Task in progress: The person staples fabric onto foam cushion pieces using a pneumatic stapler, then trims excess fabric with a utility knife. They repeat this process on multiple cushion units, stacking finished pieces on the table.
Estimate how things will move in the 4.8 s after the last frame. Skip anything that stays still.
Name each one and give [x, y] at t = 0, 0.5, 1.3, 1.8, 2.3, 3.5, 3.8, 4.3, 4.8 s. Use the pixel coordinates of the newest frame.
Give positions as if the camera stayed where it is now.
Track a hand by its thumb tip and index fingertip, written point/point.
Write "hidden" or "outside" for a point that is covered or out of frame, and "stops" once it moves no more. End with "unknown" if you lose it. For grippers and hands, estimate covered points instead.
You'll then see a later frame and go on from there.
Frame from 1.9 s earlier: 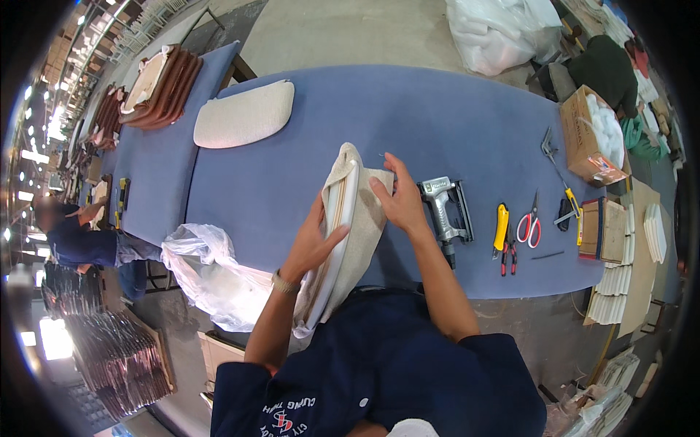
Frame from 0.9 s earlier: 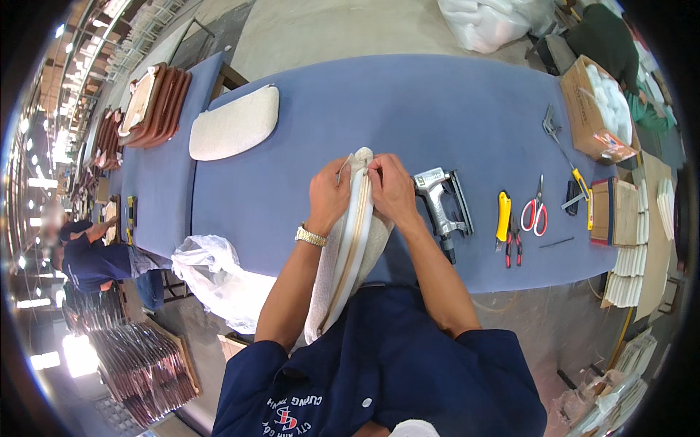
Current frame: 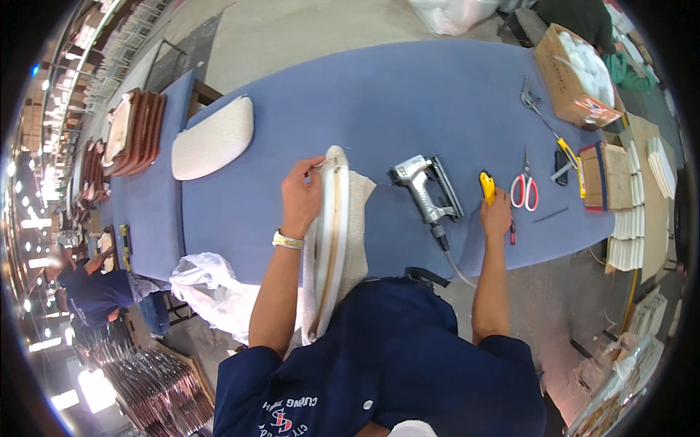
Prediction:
yellow utility knife: [488, 189] [346, 193] [310, 194] [318, 198] [324, 192] [328, 205] [325, 200] [378, 179] [352, 203]
left hand: [315, 170]/[321, 157] [334, 182]/[349, 176] [314, 205]/[310, 183] [321, 210]/[315, 185] [327, 208]/[323, 182] [331, 219]/[323, 192] [331, 220]/[323, 189] [326, 174]/[297, 153] [330, 172]/[327, 165]
right hand: [487, 200]/[497, 189] [356, 200]/[330, 188] [340, 171]/[342, 165] [346, 171]/[349, 169] unknown

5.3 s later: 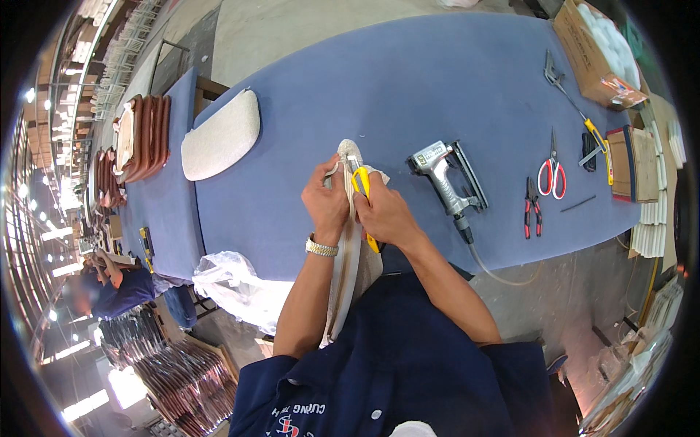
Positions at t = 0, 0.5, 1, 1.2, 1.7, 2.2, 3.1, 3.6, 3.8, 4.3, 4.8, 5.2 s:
beige fabric-covered foam cushion: [349, 246] [351, 243] [351, 244] [352, 244] [356, 245] [356, 244] [344, 235] [369, 235] [375, 238] [382, 233] [383, 239] [375, 241]
yellow utility knife: [364, 200] [363, 197] [364, 195] [369, 193] [374, 197] [372, 201] [375, 195] [495, 171] [494, 172] [491, 176] stops
left hand: [339, 164]/[337, 158] [341, 163]/[339, 159] [341, 163]/[339, 159] [343, 162]/[341, 157] [346, 161]/[344, 157] [343, 159]/[341, 155] [346, 146]/[346, 137] [373, 152]/[367, 147] [377, 155]/[368, 146] [378, 156]/[374, 144] [389, 154]/[380, 146] [401, 160]/[395, 154]
right hand: [359, 195]/[368, 191] [358, 195]/[369, 189] [358, 190]/[368, 184] [361, 190]/[371, 184] [369, 193]/[378, 186] [365, 200]/[375, 190] [368, 193]/[374, 186] [487, 173]/[495, 161] [428, 148]/[427, 120] [386, 150]/[380, 136] [393, 146]/[394, 137] [410, 152]/[408, 140]

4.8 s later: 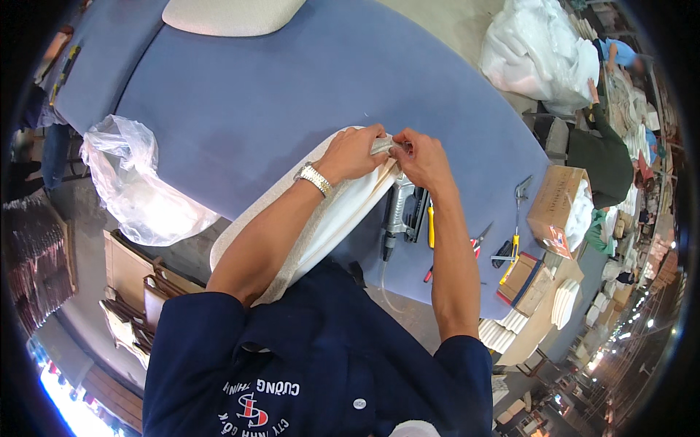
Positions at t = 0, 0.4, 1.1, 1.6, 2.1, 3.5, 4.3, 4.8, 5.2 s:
beige fabric-covered foam cushion: [323, 216] [311, 212] [309, 191] [283, 152] [315, 175] [297, 188] [289, 174] [293, 167] [292, 161]
left hand: [386, 152]/[381, 138] [389, 163]/[386, 154] [350, 124]/[344, 115] [230, 126]/[219, 114] [255, 198]/[259, 205] [283, 232]/[258, 210] [267, 229]/[251, 207] [263, 234]/[241, 214] [254, 232]/[244, 203]
right hand: [393, 149]/[397, 141] [398, 163]/[402, 152] [371, 136]/[374, 132] [291, 139]/[269, 21] [265, 168]/[266, 155] [266, 211]/[286, 216] [266, 213]/[283, 230] [265, 214]/[278, 228] [262, 218]/[274, 230]

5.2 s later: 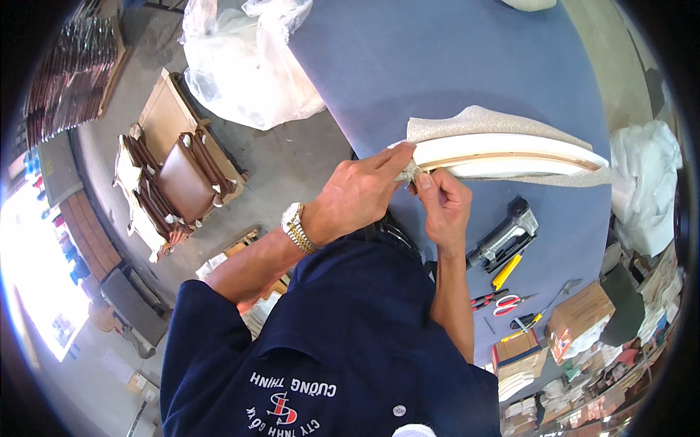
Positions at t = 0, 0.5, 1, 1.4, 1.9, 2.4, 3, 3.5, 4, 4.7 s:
beige fabric-covered foam cushion: [494, 151] [500, 139] [494, 164] [491, 178] [493, 176] [492, 178] [481, 173] [499, 170] [503, 170] [451, 170]
silver pneumatic stapler: [505, 235] [505, 235] [505, 235] [499, 241] [470, 267] [453, 256] [447, 249] [439, 230] [425, 223] [471, 261]
left hand: [399, 182]/[412, 147] [404, 164]/[395, 125] [419, 179]/[403, 140] [427, 201]/[417, 158] [423, 197]/[417, 159] [412, 204]/[420, 160] [401, 204]/[417, 159] [398, 187]/[426, 146] [396, 188]/[416, 146] [336, 144]/[357, 109]
right hand: [419, 175]/[418, 194] [417, 161]/[415, 177] [430, 206]/[429, 209] [499, 225]/[524, 224] [439, 276]/[443, 272] [427, 268]/[441, 249] [415, 261]/[427, 240] [411, 244]/[428, 226] [407, 241]/[421, 221] [501, 256]/[512, 261]

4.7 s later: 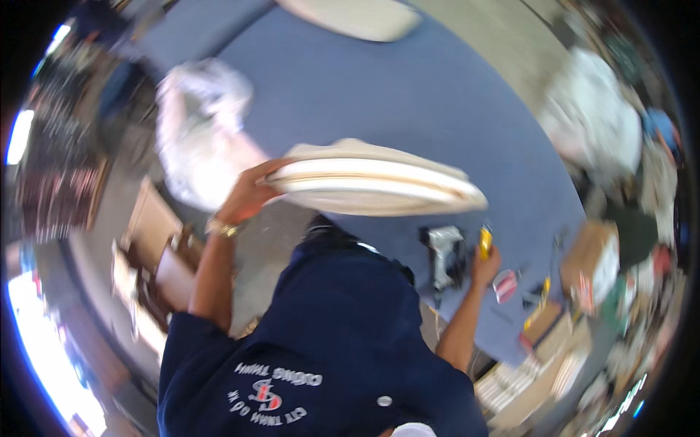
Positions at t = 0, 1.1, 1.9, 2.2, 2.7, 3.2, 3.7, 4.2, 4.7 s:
beige fabric-covered foam cushion: [374, 179] [327, 157] [326, 158] [326, 153] [352, 155] [364, 162] [387, 205] [397, 193] [412, 178]
yellow utility knife: [485, 244] [285, 133] [294, 136] [320, 135] [398, 110] [396, 119] [499, 257] [481, 273] [481, 273]
left hand: [282, 192]/[290, 162] [294, 162]/[292, 134] [290, 161]/[290, 137] [292, 159]/[292, 133] [289, 152]/[289, 145] [182, 112]/[152, 116] [352, 218]/[383, 182] [355, 197]/[383, 172] [351, 184]/[361, 158]
right hand: [476, 246]/[490, 245] [322, 140]/[293, 131] [329, 139]/[302, 133] [346, 140]/[323, 127] [398, 116]/[404, 94] [394, 126]/[402, 104] [503, 250]/[511, 246] [446, 211]/[459, 219] [463, 179]/[461, 192]

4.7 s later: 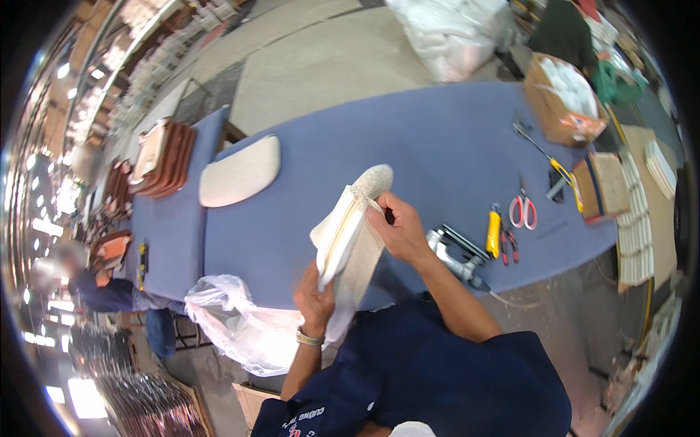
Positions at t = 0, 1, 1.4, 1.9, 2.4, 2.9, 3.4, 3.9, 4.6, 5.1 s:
beige fabric-covered foam cushion: [350, 243] [310, 258] [313, 256] [308, 258] [271, 328] [279, 340] [299, 282] [355, 229] [342, 221] [350, 201]
left hand: [330, 279]/[319, 260] [321, 261]/[284, 234] [333, 233]/[309, 214] [292, 284]/[272, 262] [200, 373]/[217, 337] [204, 393]/[220, 359] [302, 329]/[269, 296] [353, 183]/[327, 166] [334, 134]/[354, 147] [360, 133]/[372, 149]
right hand: [368, 213]/[381, 218] [341, 246]/[322, 201] [337, 245]/[333, 213] [343, 190]/[328, 199] [321, 317]/[314, 291] [341, 322]/[326, 288] [337, 247]/[345, 199] [348, 174]/[357, 159] [342, 159]/[346, 161] [361, 144]/[365, 146]

